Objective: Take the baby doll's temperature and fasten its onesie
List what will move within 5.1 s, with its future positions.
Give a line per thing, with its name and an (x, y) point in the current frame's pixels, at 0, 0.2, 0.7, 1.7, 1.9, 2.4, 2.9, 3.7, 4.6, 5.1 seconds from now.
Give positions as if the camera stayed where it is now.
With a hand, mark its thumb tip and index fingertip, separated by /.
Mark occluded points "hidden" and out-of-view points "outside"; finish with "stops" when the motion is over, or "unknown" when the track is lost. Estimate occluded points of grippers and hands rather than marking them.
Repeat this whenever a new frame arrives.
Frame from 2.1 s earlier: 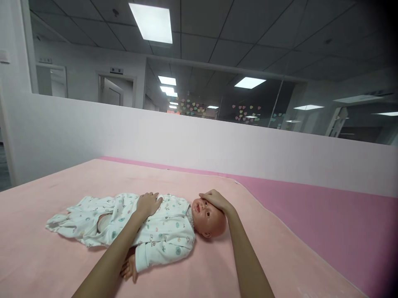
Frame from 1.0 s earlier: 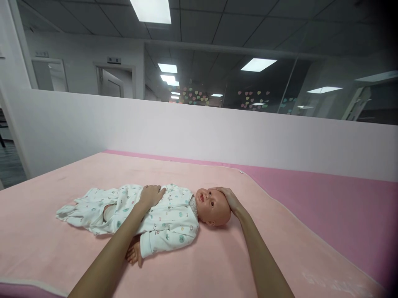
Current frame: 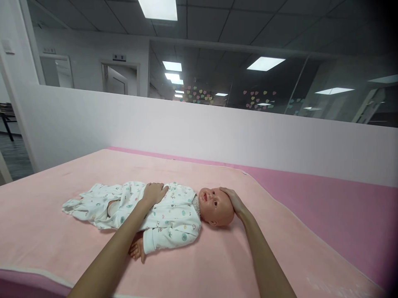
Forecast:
right hand: (220, 187)/(214, 191) (220, 187)/(215, 184) (220, 187)/(215, 183) (220, 188)/(214, 188) (220, 188)/(214, 189) (220, 188)/(214, 189) (220, 187)/(214, 188) (220, 187)/(216, 191) stops

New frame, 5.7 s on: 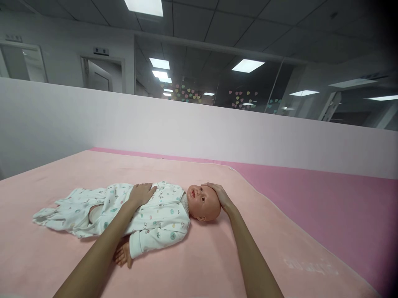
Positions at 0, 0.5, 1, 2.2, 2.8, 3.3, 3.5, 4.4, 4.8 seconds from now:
thermometer with blue end: hidden hidden hidden (173, 187) (188, 206) (215, 247) (214, 245) (210, 238) (210, 238)
left hand: (156, 187)/(153, 192) (169, 201)/(172, 197) (165, 185)/(169, 186) (164, 188)/(165, 185) (161, 183)/(165, 184) (178, 196)/(181, 199) (183, 198)/(184, 200) (179, 197)/(182, 197) (179, 203)/(183, 199)
right hand: (207, 183)/(202, 185) (210, 182)/(206, 182) (184, 192)/(180, 195) (199, 189)/(196, 199) (207, 216)/(205, 221) (220, 257)/(223, 266) (197, 219)/(195, 223) (182, 202)/(178, 205) (182, 203)/(177, 204)

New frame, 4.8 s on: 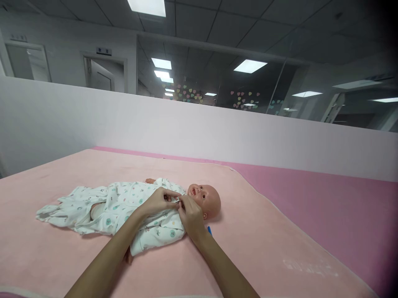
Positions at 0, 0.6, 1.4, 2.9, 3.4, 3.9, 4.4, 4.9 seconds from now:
left hand: (179, 202)/(184, 198) (177, 196)/(182, 197) (179, 199)/(184, 190) (164, 194)/(165, 199) (163, 202)/(167, 198) (163, 199)/(167, 197) (161, 199)/(164, 199) (162, 200)/(164, 200)
right hand: (183, 202)/(178, 203) (184, 202)/(178, 203) (184, 200)/(179, 195) (167, 201)/(165, 201) (168, 200)/(165, 201) (169, 199)/(166, 200) (169, 199)/(167, 200) (165, 202)/(166, 199)

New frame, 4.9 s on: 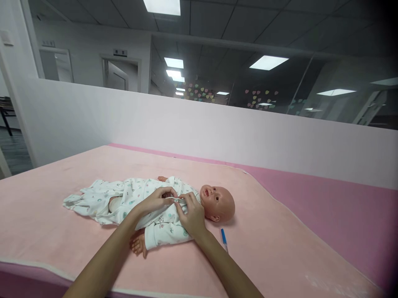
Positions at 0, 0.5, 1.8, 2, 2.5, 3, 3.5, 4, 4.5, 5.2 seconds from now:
white patterned onesie: (134, 203) (134, 203) (137, 209) stops
left hand: (175, 200)/(177, 200) (176, 199)/(178, 198) (159, 195)/(161, 191) (159, 195)/(160, 192) (160, 195)/(162, 194) (158, 200)/(163, 191) (159, 198)/(164, 191) (158, 198)/(164, 191) (160, 196)/(164, 191) (161, 193)/(163, 190)
right hand: (178, 202)/(179, 199) (178, 203)/(178, 200) (162, 199)/(160, 196) (164, 203)/(161, 198) (163, 200)/(159, 199) (164, 199)/(160, 197) (167, 196)/(163, 196) (162, 201)/(160, 195) (163, 199)/(160, 195) (165, 198)/(162, 196)

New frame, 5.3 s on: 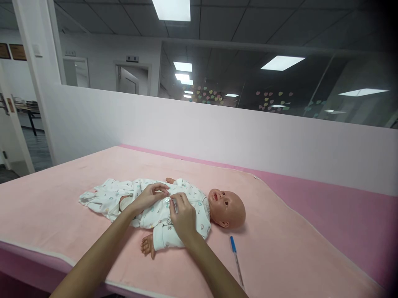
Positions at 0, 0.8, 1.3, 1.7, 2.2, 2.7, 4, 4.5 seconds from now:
thermometer with blue end: (237, 262) (213, 208) (200, 180) (195, 182) (194, 186) (195, 192) hidden hidden
left hand: (168, 193)/(170, 189) (162, 184)/(162, 183) (186, 186)/(188, 178) (178, 184)/(180, 178) (177, 185)/(181, 182) (177, 191)/(181, 188) (199, 204)/(203, 201) (198, 205)/(203, 202)

